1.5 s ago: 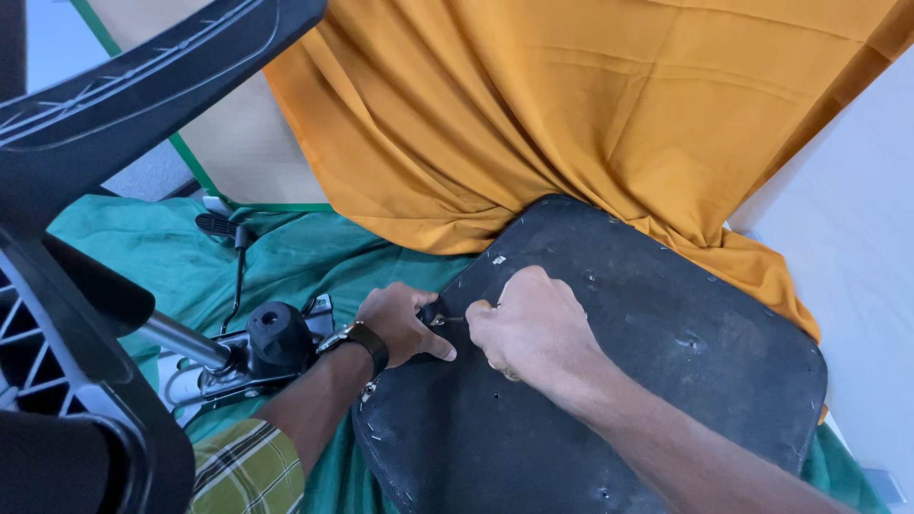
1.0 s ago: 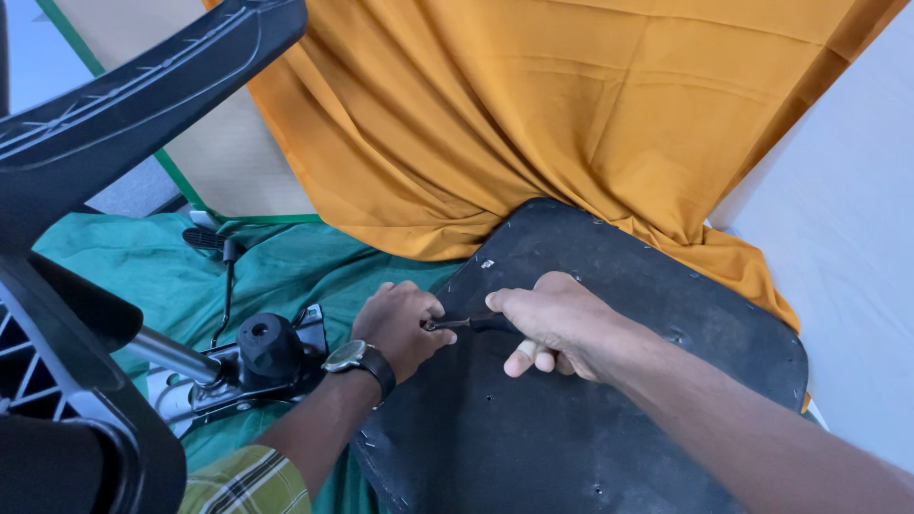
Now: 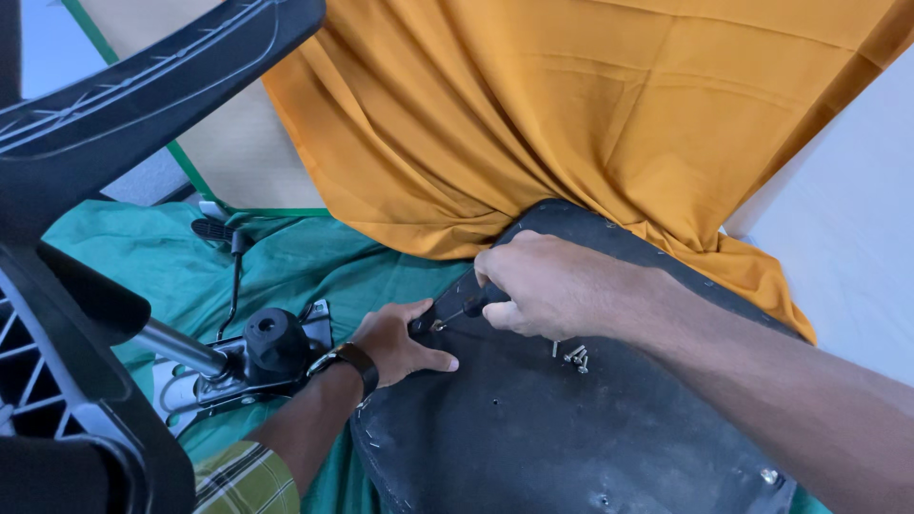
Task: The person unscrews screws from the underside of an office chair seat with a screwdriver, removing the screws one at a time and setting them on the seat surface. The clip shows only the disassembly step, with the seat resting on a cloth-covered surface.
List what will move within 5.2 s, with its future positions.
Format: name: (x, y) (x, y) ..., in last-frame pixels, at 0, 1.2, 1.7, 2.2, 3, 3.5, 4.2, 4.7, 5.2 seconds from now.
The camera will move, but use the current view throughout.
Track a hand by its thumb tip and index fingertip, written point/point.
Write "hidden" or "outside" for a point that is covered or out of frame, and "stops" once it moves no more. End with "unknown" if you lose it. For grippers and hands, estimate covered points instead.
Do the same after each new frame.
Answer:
black-handled screwdriver: (483, 298) (490, 344) (477, 301) (456, 296) (468, 293) (465, 310) (477, 312) (474, 300) (476, 304)
left hand: (452, 369)/(423, 302) (458, 363)/(427, 301) (447, 326)/(449, 321) (441, 326)/(444, 330) (444, 356)/(431, 307) (446, 355)/(431, 307) (457, 328)/(456, 317) (453, 342)/(455, 300) (450, 371)/(423, 311)
right hand: (496, 315)/(500, 293) (510, 341)/(533, 378) (497, 315)/(467, 270) (468, 305)/(438, 276) (466, 283)/(500, 278) (472, 275)/(495, 324) (485, 299)/(528, 314) (493, 314)/(466, 276) (473, 311)/(490, 285)

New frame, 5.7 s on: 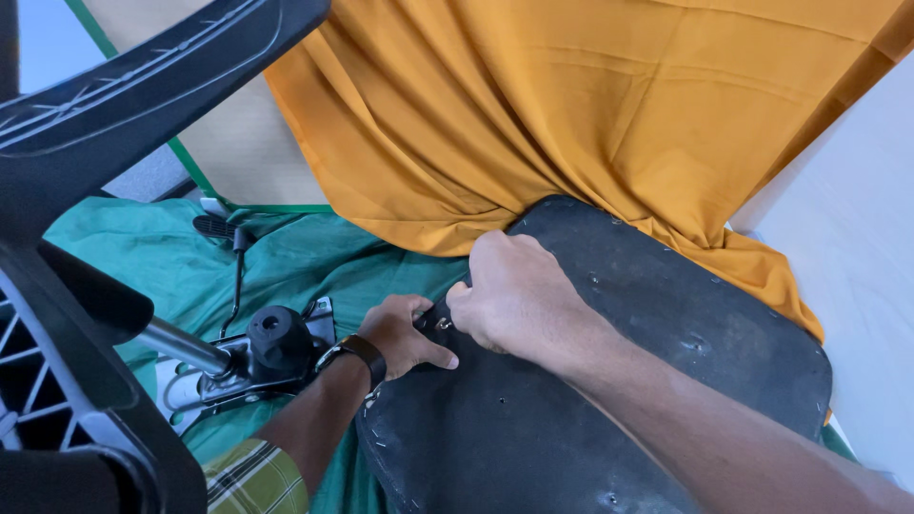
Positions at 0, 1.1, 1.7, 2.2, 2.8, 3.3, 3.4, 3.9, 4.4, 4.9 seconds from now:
black-handled screwdriver: (460, 316) (477, 293) (467, 284) (478, 296) (481, 310) (479, 308) (480, 292) (465, 301) (467, 307) (474, 318)
left hand: (452, 366)/(425, 307) (454, 319)/(451, 312) (467, 379)/(429, 298) (463, 381)/(428, 303) (467, 355)/(445, 294) (458, 321)/(463, 311) (456, 320)/(459, 306) (470, 383)/(420, 336) (470, 383)/(417, 329) (461, 334)/(446, 314)
right hand: (463, 294)/(497, 332) (474, 289)/(485, 252) (479, 292)/(491, 267) (494, 294)/(531, 318) (492, 292)/(528, 336) (495, 305)/(488, 273) (501, 319)/(473, 276) (465, 311)/(481, 282) (477, 292)/(515, 327) (490, 296)/(525, 350)

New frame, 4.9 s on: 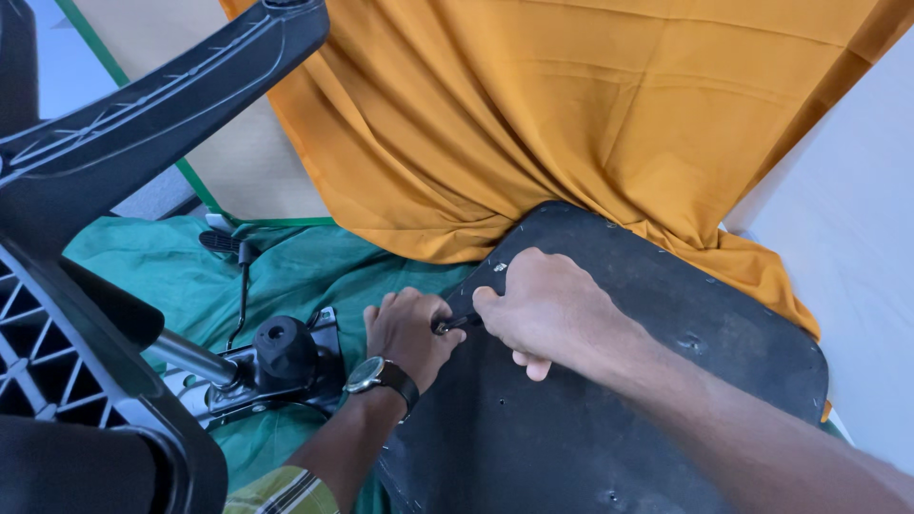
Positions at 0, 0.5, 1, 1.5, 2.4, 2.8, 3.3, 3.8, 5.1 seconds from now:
black-handled screwdriver: (473, 320) (471, 282) (475, 278) (467, 298) (459, 303) (470, 308) (479, 286) (459, 277) (457, 277)
left hand: (461, 336)/(446, 318) (447, 323)/(456, 322) (466, 330)/(449, 310) (465, 323)/(456, 313) (457, 335)/(449, 320) (460, 333)/(450, 318) (459, 325)/(458, 318) (458, 327)/(451, 317) (454, 315)/(445, 312)
right hand: (487, 297)/(522, 347) (506, 288)/(463, 244) (473, 262)/(507, 259) (463, 248)/(519, 277) (465, 295)/(489, 267) (478, 274)/(513, 326) (490, 287)/(494, 250) (455, 264)/(480, 248) (440, 261)/(479, 251)

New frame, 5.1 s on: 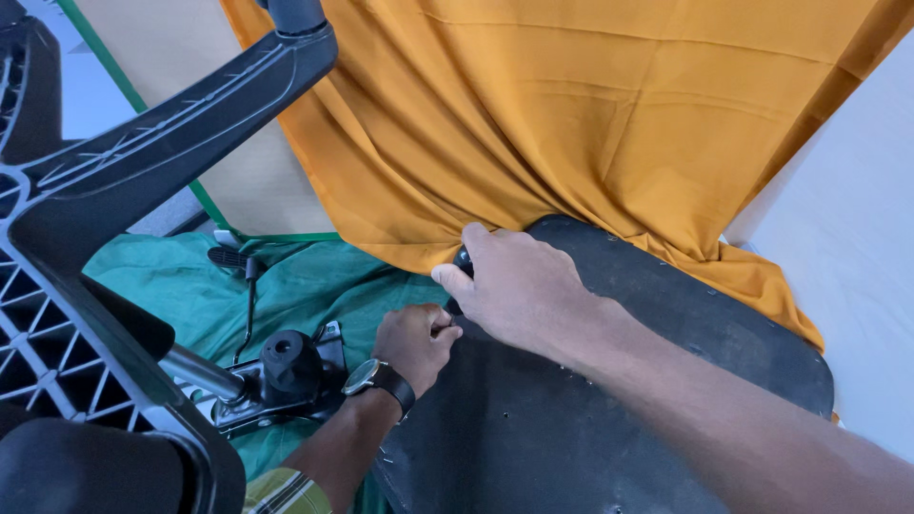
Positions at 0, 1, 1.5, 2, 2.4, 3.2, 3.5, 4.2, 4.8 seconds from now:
black-handled screwdriver: (461, 290) (467, 308) (465, 312) (447, 315) (451, 314) (445, 321) (461, 321) (489, 298) (473, 291)
left hand: (459, 328)/(449, 324) (461, 341)/(452, 330) (468, 340)/(453, 331) (447, 332)/(455, 325) (454, 337)/(461, 321) (456, 342)/(449, 334) (457, 343)/(452, 331) (473, 330)/(468, 319) (465, 332)/(468, 320)
right hand: (445, 275)/(483, 265) (469, 280)/(508, 266) (474, 276)/(509, 293) (458, 324)/(441, 296) (462, 313)/(462, 295) (443, 271)/(478, 262) (464, 263)/(508, 261) (496, 265)/(541, 257) (480, 294)/(461, 268)

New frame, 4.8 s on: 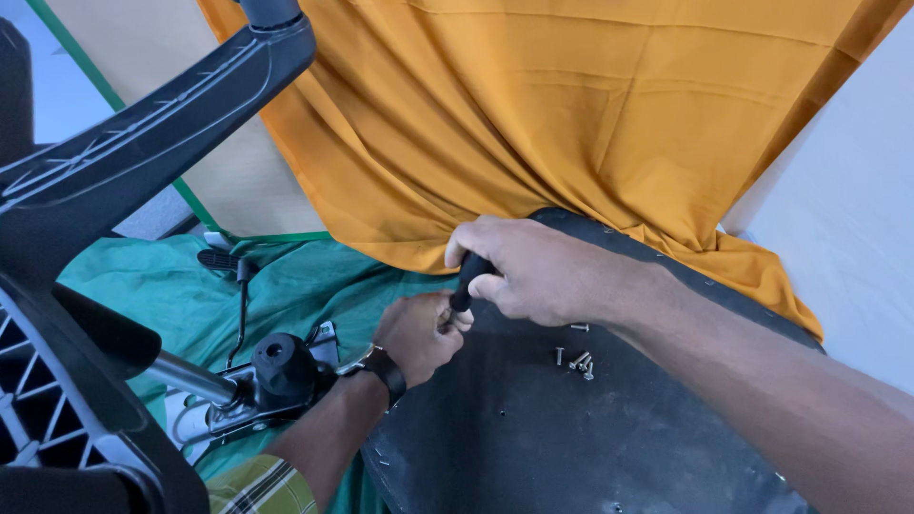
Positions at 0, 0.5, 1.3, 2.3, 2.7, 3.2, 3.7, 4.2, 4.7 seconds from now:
black-handled screwdriver: (466, 287) (464, 296) (489, 314) (450, 311) (444, 328) (474, 321) (457, 318) (439, 321) (451, 324)
left hand: (460, 329)/(463, 316) (457, 370)/(434, 316) (470, 358)/(453, 308) (454, 336)/(455, 317) (442, 344)/(444, 335) (454, 354)/(441, 343) (442, 334)/(450, 330) (442, 338)/(443, 337) (451, 346)/(441, 344)
right hand: (471, 291)/(451, 265) (454, 283)/(490, 261) (499, 285)/(544, 335) (476, 314)/(465, 290) (448, 307)/(484, 313) (485, 291)/(516, 327) (476, 335)/(475, 286) (430, 316)/(453, 276) (450, 275)/(479, 299)

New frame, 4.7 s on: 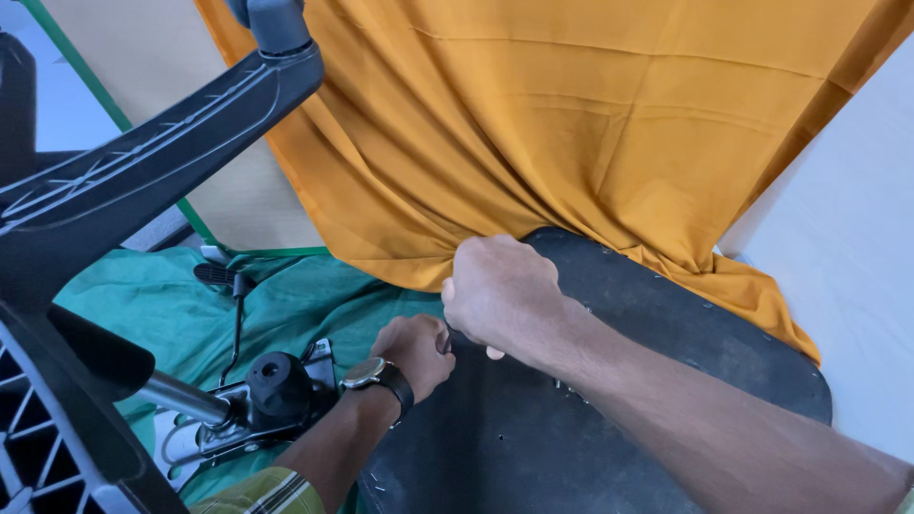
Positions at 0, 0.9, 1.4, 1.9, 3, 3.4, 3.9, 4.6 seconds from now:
black-handled screwdriver: (450, 334) (448, 315) (445, 325) (460, 323) (449, 312) (446, 320) (464, 317) (464, 295)
left hand: (448, 356)/(439, 353) (437, 350)/(445, 351) (442, 361)/(444, 346) (448, 355)/(446, 345) (447, 353)/(445, 341) (456, 353)/(443, 344) (464, 347)/(444, 339) (456, 341)/(454, 333)
right hand: (451, 286)/(479, 310) (459, 315)/(456, 288) (447, 311)/(479, 301) (466, 289)/(491, 324) (473, 308)/(469, 289) (444, 294)/(478, 286) (462, 271)/(492, 313) (454, 319)/(444, 253)

